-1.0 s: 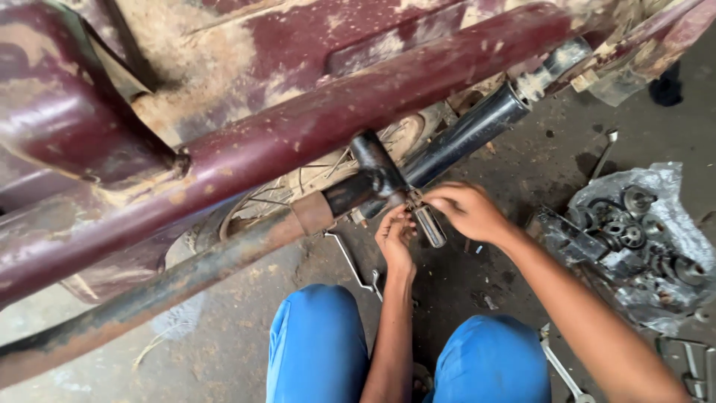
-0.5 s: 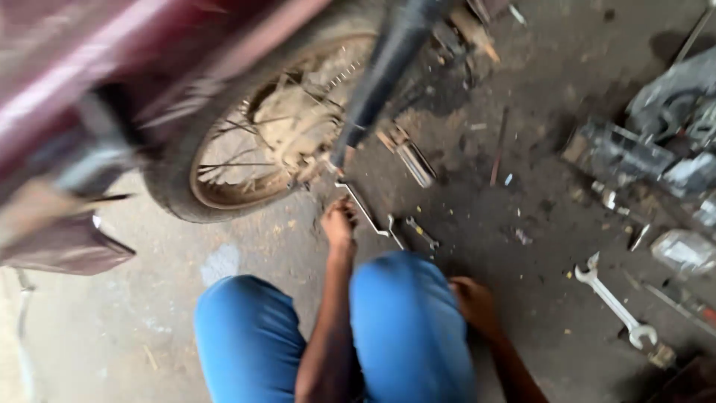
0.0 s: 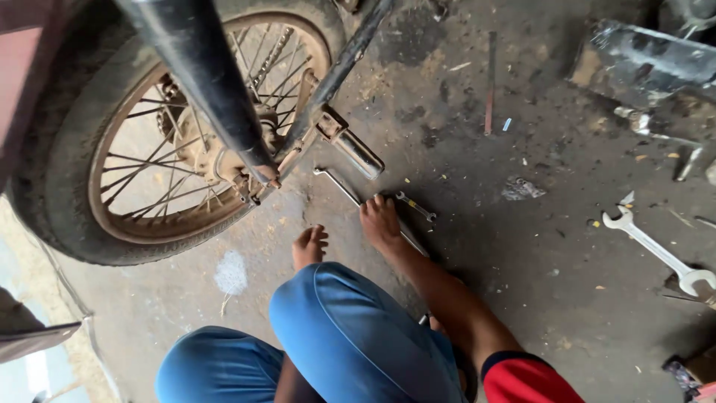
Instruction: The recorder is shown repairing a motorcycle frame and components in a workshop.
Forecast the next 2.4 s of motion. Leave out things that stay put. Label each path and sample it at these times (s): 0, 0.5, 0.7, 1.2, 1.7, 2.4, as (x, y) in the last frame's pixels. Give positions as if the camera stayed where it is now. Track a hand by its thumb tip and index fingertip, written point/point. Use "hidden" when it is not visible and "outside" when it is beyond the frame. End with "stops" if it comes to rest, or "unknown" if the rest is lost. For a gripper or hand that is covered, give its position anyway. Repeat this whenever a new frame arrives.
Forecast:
long offset ring spanner: (350, 196) (382, 232) (384, 243) (513, 207) (520, 221) (520, 221)
silver combination spanner: (407, 236) (402, 222) (416, 262) (522, 222) (530, 235) (531, 227)
small spanner with yellow band: (415, 206) (415, 206) (415, 206) (415, 206) (434, 203) (500, 253)
left hand: (315, 226)/(321, 227) (336, 221)/(339, 222) (335, 220)/(338, 222) (337, 216)/(341, 218) (340, 217)/(343, 217) (338, 210)/(340, 210)
right hand: (363, 215)/(365, 209) (380, 244)/(402, 221) (387, 249)/(389, 239) (513, 224)/(522, 227) (437, 209)/(445, 209) (525, 188)/(528, 195)

